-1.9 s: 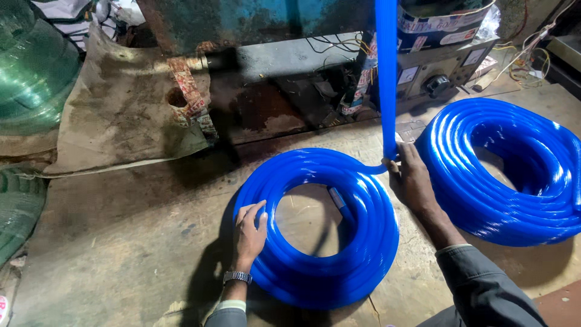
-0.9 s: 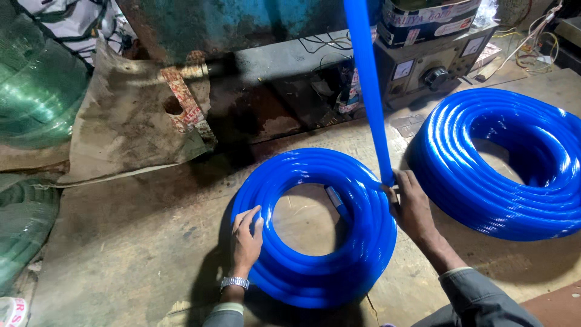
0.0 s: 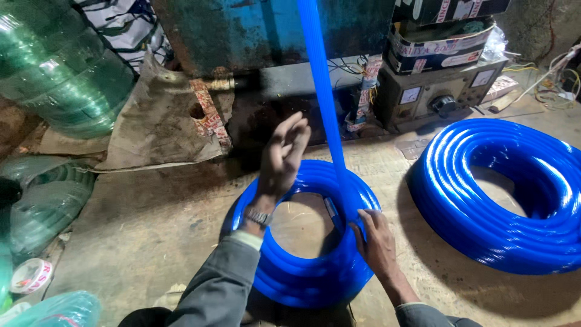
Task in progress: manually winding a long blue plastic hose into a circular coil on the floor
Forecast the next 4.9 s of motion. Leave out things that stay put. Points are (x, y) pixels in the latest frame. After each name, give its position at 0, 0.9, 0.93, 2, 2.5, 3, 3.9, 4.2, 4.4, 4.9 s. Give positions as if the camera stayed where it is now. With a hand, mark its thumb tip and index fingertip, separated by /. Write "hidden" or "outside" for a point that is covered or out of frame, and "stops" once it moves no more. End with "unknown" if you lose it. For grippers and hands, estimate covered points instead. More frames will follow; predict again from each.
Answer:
blue plastic hose coil: (310, 183) (312, 185) (312, 186) (306, 189) (312, 193) stops
left hand: (305, 134)/(302, 116) (291, 167)/(302, 157) (291, 169)/(302, 159) (304, 211)/(322, 198) (292, 185)/(300, 184) (261, 172)/(280, 163) (266, 219)/(287, 225) (263, 226)/(283, 235) (280, 229)/(275, 252) (272, 230)/(269, 250)
right hand: (350, 226)/(357, 211) (353, 235)/(353, 220) (353, 235)/(353, 220) (363, 266)/(351, 242) (363, 264)/(354, 238) (369, 252)/(358, 239) (365, 255)/(379, 240) (366, 252)/(383, 235) (364, 255)/(380, 238) (358, 258)/(372, 240)

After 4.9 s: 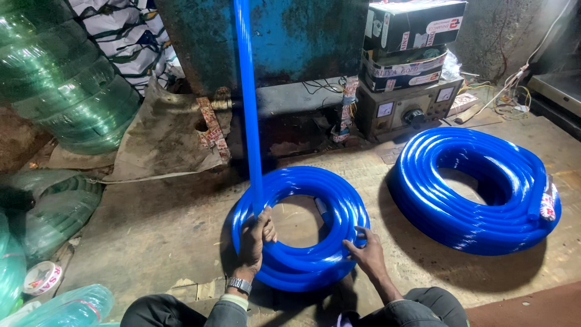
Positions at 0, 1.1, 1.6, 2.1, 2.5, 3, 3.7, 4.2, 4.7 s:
blue plastic hose coil: (300, 186) (297, 184) (296, 187) (293, 188) stops
left hand: (270, 209)/(268, 226) (260, 224)/(258, 243) (255, 234)/(259, 257) (255, 235)/(261, 251) (251, 231)/(255, 236) (240, 222)/(238, 224) (245, 222)/(246, 223) (250, 226)/(241, 219) (254, 227)/(241, 212)
right hand: (344, 241)/(355, 226) (319, 269)/(323, 260) (319, 276)/(320, 259) (322, 276)/(320, 259) (321, 275)/(320, 261) (318, 272)/(319, 258) (315, 278)/(308, 261) (316, 279)/(306, 262) (319, 278)/(302, 263)

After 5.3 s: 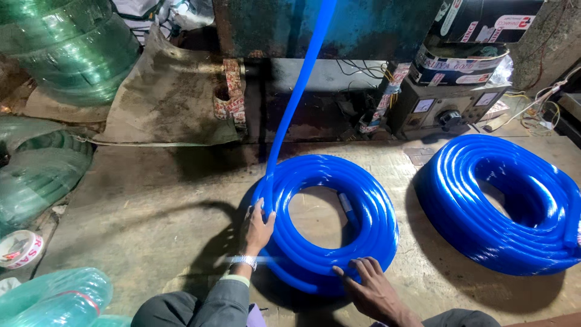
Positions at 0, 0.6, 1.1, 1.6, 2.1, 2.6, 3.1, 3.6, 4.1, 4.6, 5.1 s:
blue plastic hose coil: (324, 176) (320, 175) (321, 174) (313, 172) (315, 174) (317, 174) (319, 174) (319, 175) (321, 175) stops
right hand: (351, 283)/(332, 266) (340, 257)/(327, 243) (314, 66)/(331, 36) (315, 54)/(319, 45) (374, 93)/(385, 78) (379, 116)/(389, 99) (370, 127)/(382, 115) (388, 133)/(395, 120) (380, 143)/(386, 126) (383, 149)/(389, 136) (387, 157)/(391, 142)

